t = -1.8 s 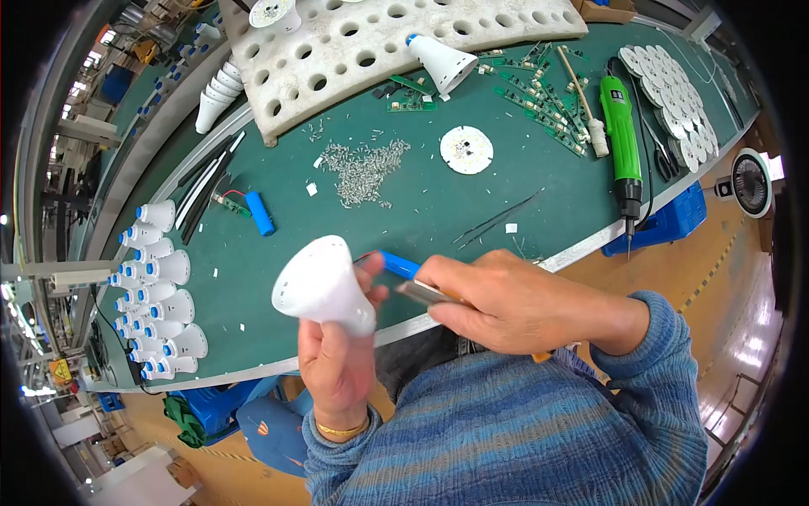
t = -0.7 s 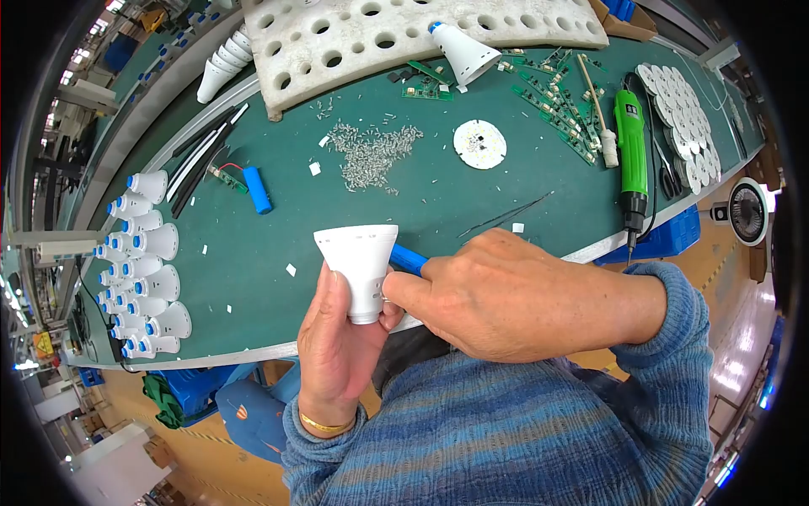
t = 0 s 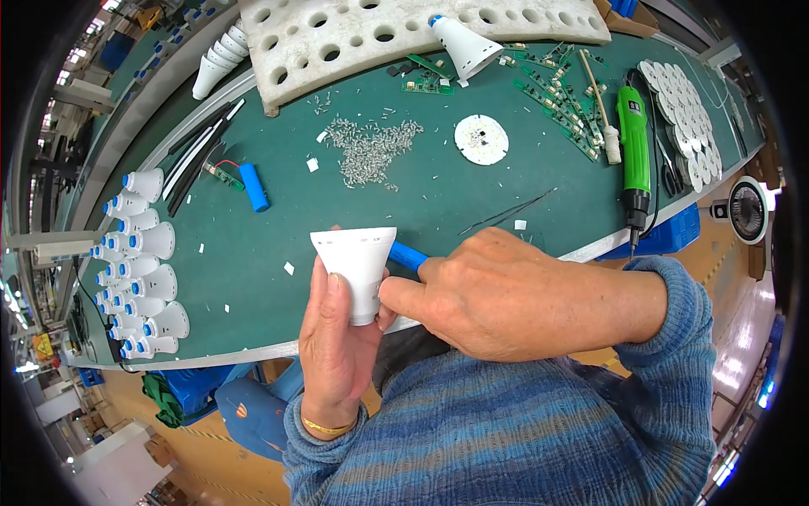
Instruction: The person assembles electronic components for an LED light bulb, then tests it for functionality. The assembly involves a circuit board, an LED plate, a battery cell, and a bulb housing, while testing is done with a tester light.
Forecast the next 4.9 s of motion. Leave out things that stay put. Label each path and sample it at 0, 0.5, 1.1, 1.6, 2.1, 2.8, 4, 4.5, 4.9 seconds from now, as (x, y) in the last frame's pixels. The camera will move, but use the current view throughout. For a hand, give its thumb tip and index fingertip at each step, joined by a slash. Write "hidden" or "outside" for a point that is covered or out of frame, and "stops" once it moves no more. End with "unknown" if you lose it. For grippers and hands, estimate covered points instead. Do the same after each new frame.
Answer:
white bulb housing: (354, 269) (351, 264) (330, 268) (333, 268) (338, 261) (336, 261) (325, 258) (351, 265) (476, 352)
orange utility knife: hidden hidden (424, 299) hidden hidden (417, 291) (412, 287) (515, 239) (570, 198)
left hand: (326, 273)/(346, 230) (329, 274)/(334, 229) (308, 297)/(300, 232) (312, 293)/(306, 229) (324, 285)/(306, 224) (325, 281)/(301, 225) (298, 284)/(315, 225) (315, 279)/(369, 244) (460, 398)/(466, 297)
right hand: (433, 314)/(427, 300) (430, 311)/(430, 294) (435, 314)/(426, 296) (432, 318)/(423, 301) (430, 315)/(422, 297) (426, 310)/(420, 291) (431, 302)/(427, 280) (500, 251)/(499, 227) (556, 189)/(559, 168)

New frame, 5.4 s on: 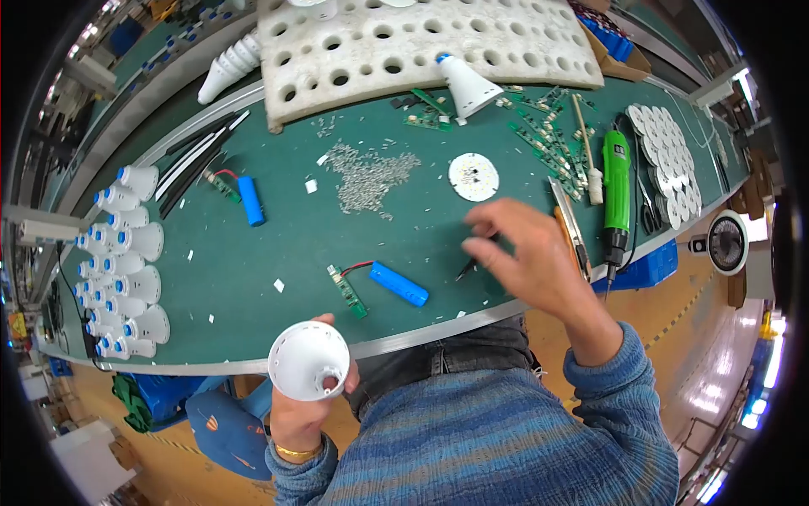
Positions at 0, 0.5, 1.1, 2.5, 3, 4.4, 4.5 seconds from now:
white bulb housing: (308, 362) (307, 354) (318, 314) (297, 252) stops
green circuit board with wires: (348, 291) (344, 295) (349, 274) (416, 236) (414, 241) (433, 260) (429, 275)
blue battery cell: (399, 283) (391, 286) (378, 291) (410, 265) (419, 265) hidden hidden
small black adhesive foam pad: (401, 102) (401, 102) (401, 102) (401, 102) hidden (385, 186) (374, 236)
left hand: (329, 413)/(324, 320) (340, 384)/(313, 338) (341, 337)/(291, 296) (386, 120)/(393, 107) (401, 105)/(400, 99) (377, 174)/(386, 162) (364, 228)/(375, 215)
right hand: (477, 248)/(477, 219) (338, 285)/(338, 268) (364, 277)/(365, 253) (431, 237)/(437, 225) (435, 247)/(441, 231) (423, 243)/(433, 232) (417, 253)/(427, 242)

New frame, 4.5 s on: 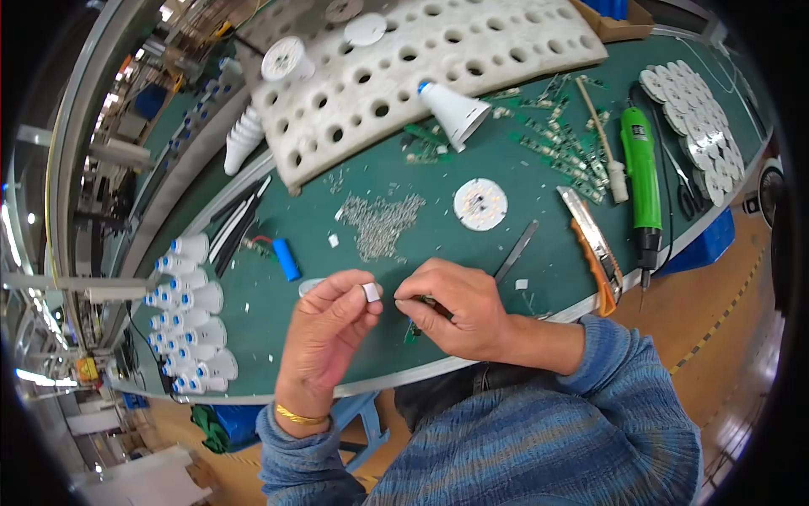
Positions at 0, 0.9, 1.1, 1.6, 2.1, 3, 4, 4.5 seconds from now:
green circuit board with wires: (418, 324) (359, 328) (358, 329) (357, 333) (371, 346) (362, 334) (363, 363) (372, 357)
small black adhesive foam pad: (372, 292) (362, 326) (362, 326) (362, 331) (362, 336) (344, 356) (362, 352) (371, 359)
right hand: (406, 306)/(409, 297) (384, 336)/(372, 328) (383, 340)/(371, 332) (375, 340)/(367, 339) (371, 343)/(363, 342) (364, 338)/(362, 329) (389, 360)/(380, 360) (403, 357)/(391, 358)

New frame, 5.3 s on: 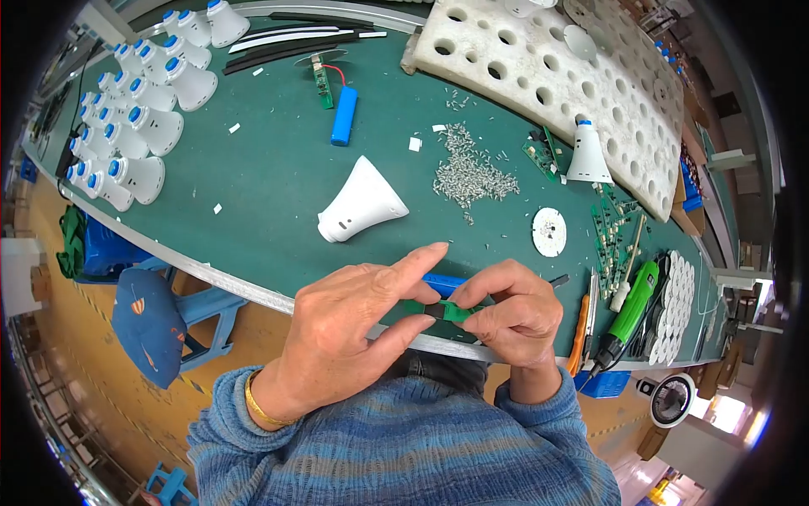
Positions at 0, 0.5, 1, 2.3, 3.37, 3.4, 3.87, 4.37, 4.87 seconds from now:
white bulb housing: (362, 202) (362, 202) (362, 202) (407, 256) (420, 266) stops
green circuit board with wires: (439, 310) (437, 311) (444, 310) (465, 247) hidden hidden hidden hidden hidden
blue battery cell: (445, 285) (443, 285) (450, 288) (442, 290) (432, 306) (431, 306) (433, 307) (431, 306) (429, 314)
left hand: (422, 320)/(441, 245) (422, 324)/(432, 231) (425, 327)/(441, 280) (399, 294)/(393, 234) (413, 302)/(412, 251) (413, 302)/(412, 251) (414, 304)/(413, 253) (414, 300)/(415, 252) (409, 300)/(416, 252)
right hand: (461, 328)/(467, 324) (458, 329)/(470, 324) (458, 323)/(472, 315) (473, 256)/(477, 242) (465, 264)/(450, 254) (465, 264)/(450, 254) (466, 262)/(450, 255) (462, 258)/(446, 252) (463, 264)/(449, 259)

